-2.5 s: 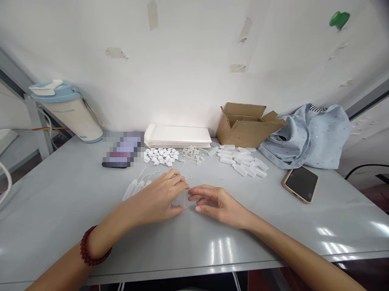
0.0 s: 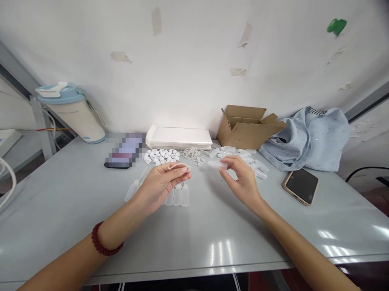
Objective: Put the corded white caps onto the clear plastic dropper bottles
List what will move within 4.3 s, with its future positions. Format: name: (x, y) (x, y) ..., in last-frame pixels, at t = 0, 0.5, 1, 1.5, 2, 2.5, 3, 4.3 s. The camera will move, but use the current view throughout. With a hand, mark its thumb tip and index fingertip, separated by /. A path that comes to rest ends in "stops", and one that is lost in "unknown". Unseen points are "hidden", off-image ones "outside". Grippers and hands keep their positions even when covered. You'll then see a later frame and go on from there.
clear plastic dropper bottle: (216, 164) (204, 181) (204, 184) (205, 188) (203, 187) (207, 192) (201, 192) (191, 198)
corded white cap: (187, 169) (193, 176) (198, 179) (199, 183) (201, 183) (206, 180) (202, 180) (192, 186)
left hand: (187, 167)/(187, 168) (192, 176)/(193, 173) (196, 178)/(202, 180) (201, 185)/(202, 193) (201, 187)/(200, 194) (208, 199)/(210, 181) (202, 197)/(207, 181) (193, 203)/(200, 193)
right hand: (222, 168)/(219, 162) (209, 186)/(212, 183) (206, 189)/(208, 183) (204, 195)/(202, 174) (206, 194)/(201, 182) (208, 185)/(198, 180) (201, 190)/(198, 181) (198, 205)/(193, 190)

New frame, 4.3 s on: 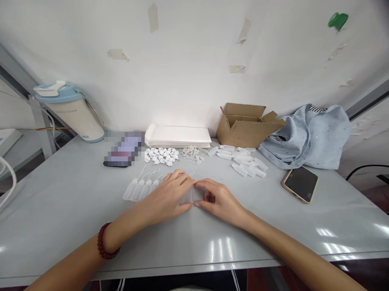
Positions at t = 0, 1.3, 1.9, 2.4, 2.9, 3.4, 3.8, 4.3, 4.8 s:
clear plastic dropper bottle: hidden hidden hidden hidden (240, 166) (236, 168) (229, 169) (218, 171) (202, 188)
corded white cap: hidden hidden hidden hidden hidden (194, 149) (194, 156) (190, 158) (197, 181)
left hand: (191, 201)/(198, 191) (190, 204)/(196, 193) (189, 203)/(196, 191) (196, 185)/(197, 177) (198, 162)/(200, 165) (195, 149)/(193, 153) (192, 157)/(186, 157) (190, 160)/(188, 162) (195, 179)/(198, 182)
right hand: (197, 203)/(191, 189) (199, 198)/(193, 190) (199, 198)/(193, 190) (205, 188)/(200, 181) (239, 167)/(237, 161) (240, 172)/(237, 169) (229, 172)/(227, 168) (217, 175)/(214, 170) (202, 195)/(198, 187)

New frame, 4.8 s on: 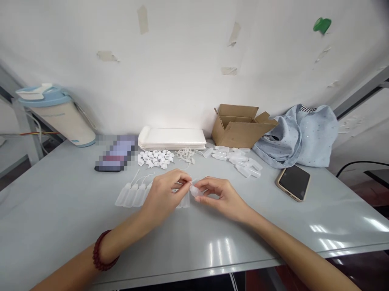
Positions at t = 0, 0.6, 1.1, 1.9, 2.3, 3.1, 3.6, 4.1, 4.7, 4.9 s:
clear plastic dropper bottle: (196, 191) (199, 185) (200, 187) (198, 193) (194, 198) stops
corded white cap: (191, 184) (197, 178) (198, 179) (197, 183) (193, 187) stops
left hand: (189, 182)/(192, 185) (189, 187)/(200, 179) (191, 191)/(203, 181) (197, 198)/(202, 185) (192, 202)/(198, 190) (192, 206)/(198, 188) (187, 182)/(189, 177) (191, 180)/(186, 182) (187, 170)/(194, 173) (185, 166)/(192, 173)
right hand: (196, 198)/(192, 190) (200, 191)/(196, 176) (202, 187)/(196, 174) (199, 189)/(194, 186) (205, 181)/(203, 185) (211, 171)/(210, 175) (221, 166)/(215, 159) (221, 167)/(217, 162) (217, 168)/(214, 162) (217, 166)/(213, 161)

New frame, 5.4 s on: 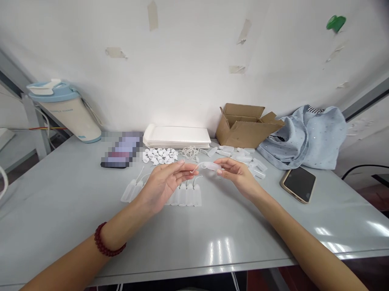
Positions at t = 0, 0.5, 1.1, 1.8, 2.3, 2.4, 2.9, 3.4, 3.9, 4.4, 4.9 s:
clear plastic dropper bottle: (211, 167) (208, 173) (205, 184) (211, 185) (211, 191) (211, 193) (207, 197) stops
corded white cap: (196, 170) (196, 172) (198, 181) (206, 177) (208, 182) (208, 183) (205, 186) stops
left hand: (186, 160)/(195, 166) (195, 170)/(195, 171) (203, 182)/(202, 184) (204, 184)/(204, 182) (210, 197)/(214, 178) (211, 200)/(215, 182) (208, 204)/(210, 189) (206, 205)/(209, 187) (192, 166)/(196, 164) (196, 159)/(199, 164) (198, 152)/(198, 153)
right hand: (217, 171)/(213, 165) (213, 177)/(208, 172) (208, 188)/(204, 182) (210, 183)/(203, 179) (210, 182)/(203, 183) (209, 186)/(205, 188) (208, 192)/(209, 198) (208, 192)/(205, 193) (228, 161)/(224, 153) (220, 162)/(210, 153) (216, 161)/(214, 161)

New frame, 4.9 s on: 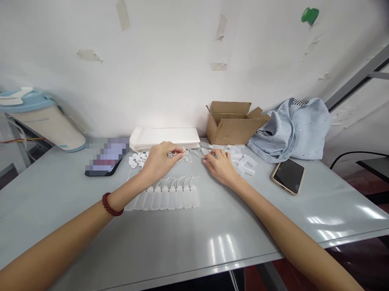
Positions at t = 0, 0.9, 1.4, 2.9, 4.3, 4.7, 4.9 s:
clear plastic dropper bottle: (207, 153) (191, 181) (191, 184) (194, 185) (203, 198) stops
corded white cap: (184, 151) (179, 181) (181, 183) (190, 174) (202, 188) stops
left hand: (185, 153)/(186, 155) (179, 179)/(181, 181) (180, 183)/(186, 184) (191, 195)/(189, 176) (205, 205)/(205, 192) stops
right hand: (206, 160)/(205, 160) (195, 186)/(189, 178) (193, 190)/(187, 182) (195, 183)/(186, 176) (205, 193)/(204, 194) stops

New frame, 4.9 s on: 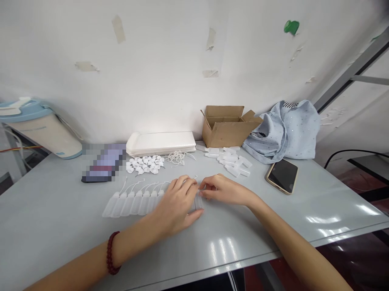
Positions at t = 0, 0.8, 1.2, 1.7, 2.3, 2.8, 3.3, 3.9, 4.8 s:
clear plastic dropper bottle: hidden hidden hidden (211, 158) (193, 183) (191, 186) (189, 193) (186, 191) (200, 193)
corded white cap: hidden hidden (193, 155) (175, 184) (173, 189) (173, 187) (179, 189) (182, 185) (198, 181)
left hand: (201, 208)/(201, 193) (188, 157)/(190, 165) (191, 157)/(196, 158) (174, 186)/(177, 188) (174, 183)/(176, 186) (172, 181)/(173, 186) (180, 189)/(180, 188) (177, 190)/(174, 179) (203, 200)/(202, 183)
right hand: (201, 192)/(201, 196) (217, 159)/(209, 155) (220, 160)/(209, 154) (217, 162)/(207, 157) (195, 186)/(190, 178) (192, 190)/(187, 185) (189, 196)/(182, 190) (186, 195)/(179, 184) (201, 180)/(201, 193)

